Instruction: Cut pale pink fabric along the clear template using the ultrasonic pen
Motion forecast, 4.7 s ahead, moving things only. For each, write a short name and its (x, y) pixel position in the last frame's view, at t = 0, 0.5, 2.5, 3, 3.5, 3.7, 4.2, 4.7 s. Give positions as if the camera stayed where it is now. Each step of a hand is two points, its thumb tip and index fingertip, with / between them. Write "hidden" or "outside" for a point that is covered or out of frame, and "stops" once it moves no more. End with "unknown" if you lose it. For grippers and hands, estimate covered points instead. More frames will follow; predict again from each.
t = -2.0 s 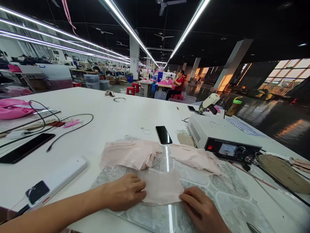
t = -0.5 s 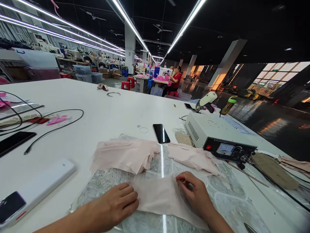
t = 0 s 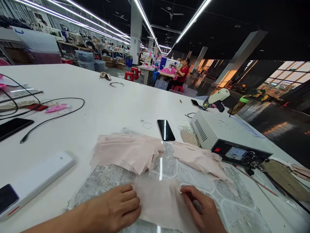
pale pink fabric piece: (160, 203) (158, 200) (133, 155) (139, 159) hidden hidden hidden hidden
pale pink fabric piece: hidden hidden hidden hidden hidden (211, 160) (197, 190) (211, 216)
left hand: (137, 212)/(141, 215) (135, 212)/(138, 217) (116, 138)/(118, 143) (145, 146)/(149, 149) unknown
right hand: (184, 194)/(180, 194) (182, 181)/(180, 179) (157, 144)/(155, 153) (196, 177)/(192, 177) (210, 193)/(202, 189) (216, 195)/(211, 183) (216, 202)/(206, 188) outside/(236, 219)

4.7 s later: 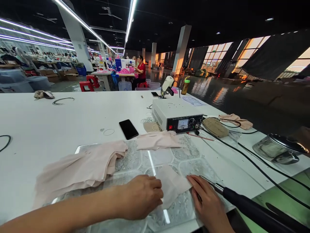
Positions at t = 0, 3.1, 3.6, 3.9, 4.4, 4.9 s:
pale pink fabric piece: (168, 184) (161, 203) stops
black ultrasonic cutting pen: (252, 209) (256, 196) (250, 190) (245, 191) (241, 189) (247, 198)
left hand: (158, 203)/(156, 203) (183, 199)/(190, 194) stops
right hand: (195, 187)/(187, 175) (266, 194)/(260, 194) (256, 187)/(250, 189) (251, 188)/(247, 188) (242, 186)/(238, 186) (256, 197)/(250, 193)

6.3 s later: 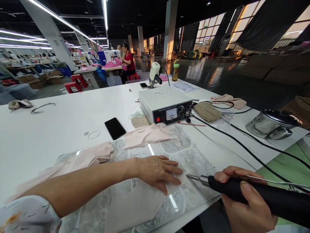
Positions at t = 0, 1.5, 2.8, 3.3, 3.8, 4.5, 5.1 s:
pale pink fabric piece: (144, 197) (144, 202) (144, 202) (160, 182) (168, 189) stops
black ultrasonic cutting pen: (254, 194) hidden hidden (235, 198) (242, 198) (252, 198) (239, 184)
left hand: (171, 195)/(179, 184) (168, 197)/(181, 188) (168, 197)/(182, 188) (157, 212)/(161, 196) (160, 214)/(168, 196) (154, 207)/(167, 195) (160, 190)/(172, 179)

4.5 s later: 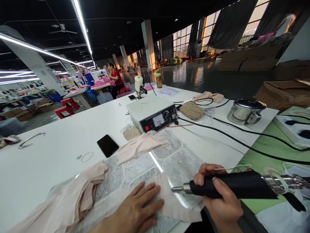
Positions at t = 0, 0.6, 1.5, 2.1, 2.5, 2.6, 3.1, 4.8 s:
black ultrasonic cutting pen: (230, 186) (219, 175) (219, 178) (219, 180) (214, 182) (214, 182) (213, 183) (203, 178)
left hand: (154, 221)/(164, 204) (157, 201)/(167, 186) (158, 195)/(166, 183) (157, 193)/(165, 184) (155, 192)/(165, 180) (156, 192)/(164, 181) (158, 194)/(164, 181) (158, 197)/(162, 186)
right hand: (216, 177)/(213, 173) (203, 169)/(198, 164) (201, 165)/(197, 162) (201, 169)/(197, 164) (197, 173)/(192, 167) (198, 173)/(193, 168) (199, 170)/(196, 166) unknown

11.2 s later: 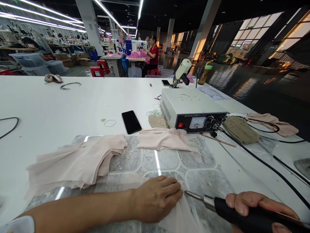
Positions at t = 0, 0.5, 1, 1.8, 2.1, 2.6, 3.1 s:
black ultrasonic cutting pen: (253, 217) outside outside outside outside (293, 228) (291, 226)
left hand: (177, 202)/(184, 194) (179, 202)/(187, 198) (182, 201)/(188, 197) (181, 204)/(187, 198) (181, 204)/(186, 198) (182, 207)/(189, 203) (185, 211)/(191, 206)

